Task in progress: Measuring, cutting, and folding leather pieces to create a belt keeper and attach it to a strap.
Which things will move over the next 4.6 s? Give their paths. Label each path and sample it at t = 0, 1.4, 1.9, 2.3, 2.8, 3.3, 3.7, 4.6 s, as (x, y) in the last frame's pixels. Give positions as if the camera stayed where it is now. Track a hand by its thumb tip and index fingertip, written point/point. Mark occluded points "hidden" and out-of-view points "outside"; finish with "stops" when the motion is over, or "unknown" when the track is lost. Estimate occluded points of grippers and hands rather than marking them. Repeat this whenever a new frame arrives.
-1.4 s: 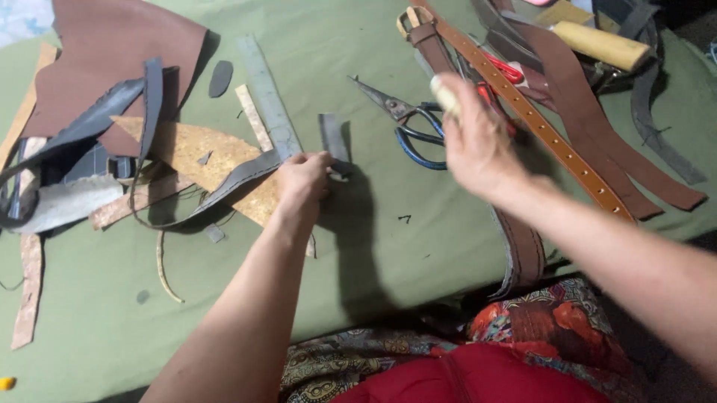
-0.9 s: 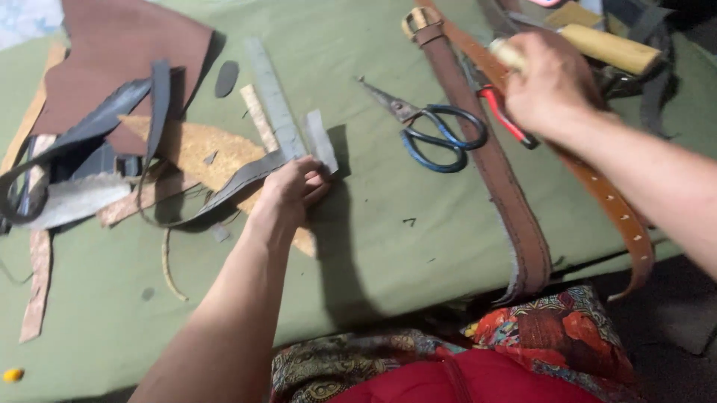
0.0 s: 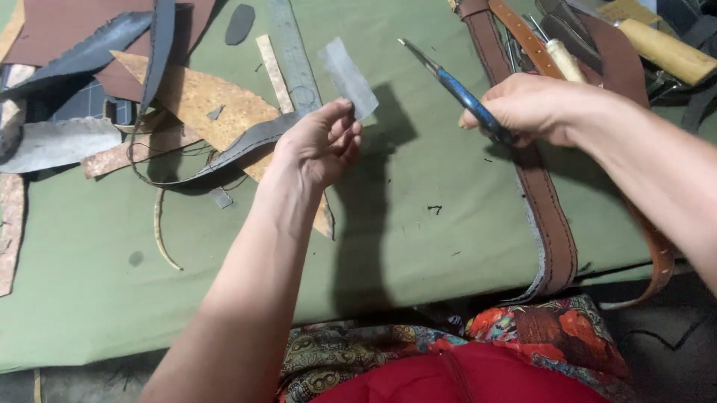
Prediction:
blue-handled scissors: (462, 94) (432, 125) (420, 121) (417, 120) (415, 117) (414, 117) (419, 126) (415, 115)
short gray-black leather keeper piece: (348, 78) (372, 13) (369, 13) (371, 18) (374, 18) (374, 18) (374, 20) (379, 29)
left hand: (355, 106)/(348, 108) (364, 30)/(351, 17) (365, 27)/(354, 21) (366, 38)/(358, 26) (366, 38)/(360, 26) (367, 40)/(366, 29) (366, 37)/(364, 30) (375, 51)/(370, 41)
right hand: (465, 127)/(482, 136) (426, 113)/(418, 179) (415, 106)/(408, 183) (416, 106)/(408, 183) (416, 103)/(412, 185) (411, 104)/(419, 188) (432, 100)/(409, 185) (418, 98)/(423, 179)

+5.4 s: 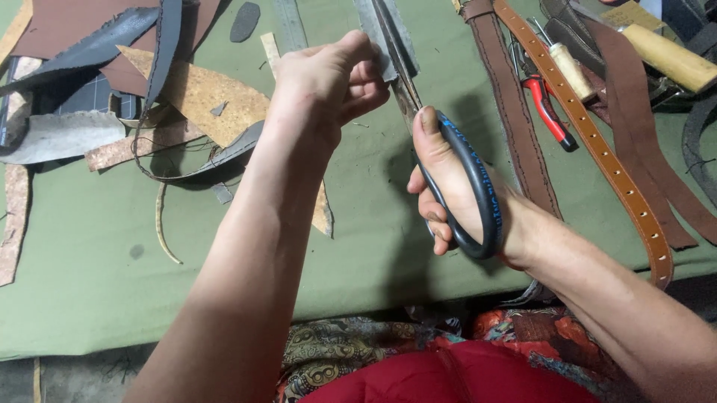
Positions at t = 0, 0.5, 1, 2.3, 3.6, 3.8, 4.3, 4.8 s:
blue-handled scissors: (421, 125) (419, 129) (417, 131) (410, 124) (421, 192) (419, 193) (422, 195) (417, 198)
short gray-black leather keeper piece: (387, 37) (385, 40) (378, 39) (381, 51) (402, 117) (403, 118) (405, 120) (398, 120)
left hand: (373, 59)/(372, 61) (373, 64)/(373, 70) (366, 52)/(368, 55) (371, 68)/(374, 71) (391, 129)/(392, 134) (392, 129)/(392, 135) (394, 131)/(392, 138) (385, 128)/(384, 133)
right hand: (428, 109)/(414, 189) (418, 117)/(417, 193) (420, 123)/(416, 196) (412, 113)/(404, 188) (433, 176)/(406, 240) (426, 182)/(408, 242) (424, 188)/(412, 247) (420, 190)/(405, 248)

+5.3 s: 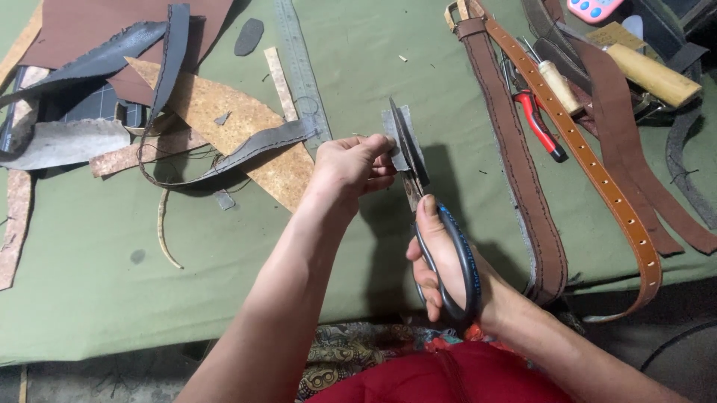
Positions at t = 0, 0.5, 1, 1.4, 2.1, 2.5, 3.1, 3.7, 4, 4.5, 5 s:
blue-handled scissors: (418, 206) (418, 208) (417, 206) (417, 207) (415, 207) (417, 203) (416, 206) (417, 193) (438, 188) (455, 191) (436, 128)
short gray-black leather keeper piece: (404, 141) (402, 144) (404, 151) (404, 152) (399, 154) (408, 160) (404, 165) (402, 174) (402, 178) (402, 178) (356, 126)
narrow gray leather offcut: hidden hidden hidden hidden hidden hidden hidden (388, 169) (363, 157) (240, 176) (240, 176)
left hand: (392, 145)/(390, 151) (390, 144)/(390, 151) (391, 152)/(391, 156) (391, 150)/(391, 155) (386, 142)/(386, 148) (391, 150)/(390, 155) (390, 155)/(390, 158) (380, 155)/(380, 159) (346, 145)/(348, 149) (364, 171)/(348, 163) (369, 145)/(361, 139)
right hand: (422, 199)/(405, 258) (421, 203)/(408, 260) (424, 198)/(401, 256) (420, 198)/(408, 258) (424, 195)/(401, 255) (418, 196)/(405, 255) (413, 197)/(409, 259) (412, 187)/(411, 248) (446, 171)/(424, 236) (447, 181)/(440, 234) (442, 164)/(460, 164)

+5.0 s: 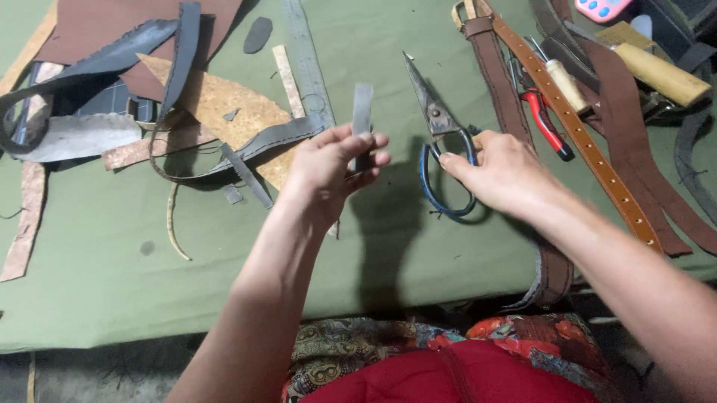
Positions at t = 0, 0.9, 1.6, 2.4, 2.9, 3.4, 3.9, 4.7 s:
short gray-black leather keeper piece: (362, 125) (451, 157) (440, 144) (411, 155) (414, 159) (412, 152) (412, 139) (399, 146)
left hand: (374, 145)/(366, 139) (425, 166)/(423, 164) (415, 138)/(422, 140) (399, 156)/(402, 143) (405, 156)/(406, 147) (405, 157)/(398, 133) (416, 155)/(412, 155) (408, 160)/(400, 180)
right hand: (447, 164)/(465, 165) (458, 149)/(451, 157) (463, 119)/(432, 112) (427, 146)/(427, 147) (420, 151)/(420, 157) (425, 144)/(425, 154) (429, 135)/(431, 142) (415, 158)/(415, 153)

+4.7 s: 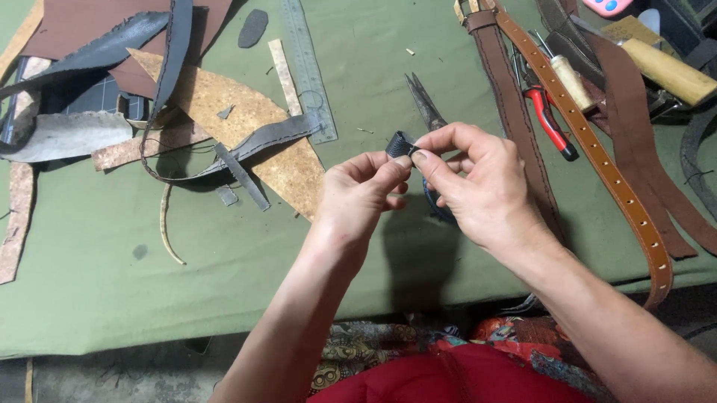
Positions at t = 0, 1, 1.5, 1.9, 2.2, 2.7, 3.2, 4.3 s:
short gray-black leather keeper piece: (400, 144) (399, 143) (396, 119) (390, 119) (404, 121) (404, 146) (403, 149) (434, 155)
left hand: (409, 158)/(401, 178) (405, 160)/(397, 175) (394, 143)/(396, 142) (379, 149)/(395, 140) (390, 139)/(402, 141) (392, 156)/(396, 166) (379, 162)/(384, 175) (175, 68)/(140, 78)
right hand: (416, 156)/(416, 151) (416, 155)/(418, 150) (410, 129)/(422, 88) (392, 146)/(386, 109) (403, 145)/(404, 102) (402, 152)/(393, 131) (393, 167)/(398, 122) (442, 161)/(447, 160)

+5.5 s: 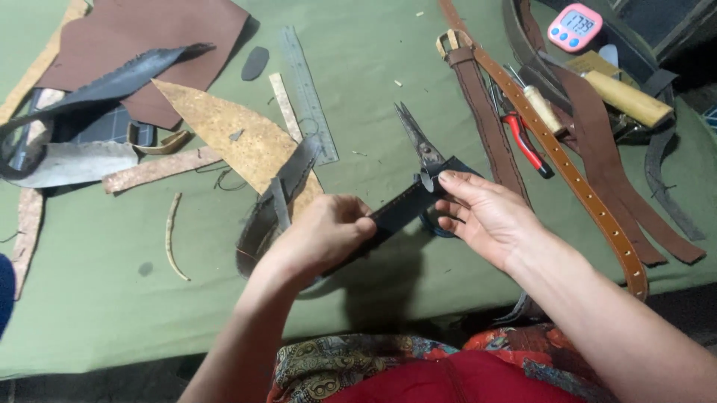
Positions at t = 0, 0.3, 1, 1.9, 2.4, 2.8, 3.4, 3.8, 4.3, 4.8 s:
short gray-black leather keeper piece: (431, 178) (417, 149) (497, 70) (426, 26) (405, 41) (391, 26) (392, 33) (392, 49) (375, 28) (374, 27)
long black stitched leather strap: (286, 285) (268, 275) (329, 296) (315, 213) (287, 204) (285, 198) (306, 187) (299, 185) (307, 185) (312, 181)
left hand: (375, 231)/(376, 231) (407, 197)/(396, 181) (401, 161)/(413, 122) (384, 52)/(396, 61) (387, 38)/(382, 33) (378, 30)/(380, 30) (394, 40)/(383, 58) (400, 52)/(403, 58) (364, 38)/(364, 33) (364, 35)/(362, 32)
right hand: (441, 175)/(444, 177) (426, 149)/(428, 151) (509, 77)/(510, 73) (440, 31)/(436, 52) (430, 25)/(433, 40) (419, 21)/(425, 26) (406, 20)/(416, 34) (398, 38)/(420, 50) (397, 41)/(404, 34) (392, 37)/(401, 37)

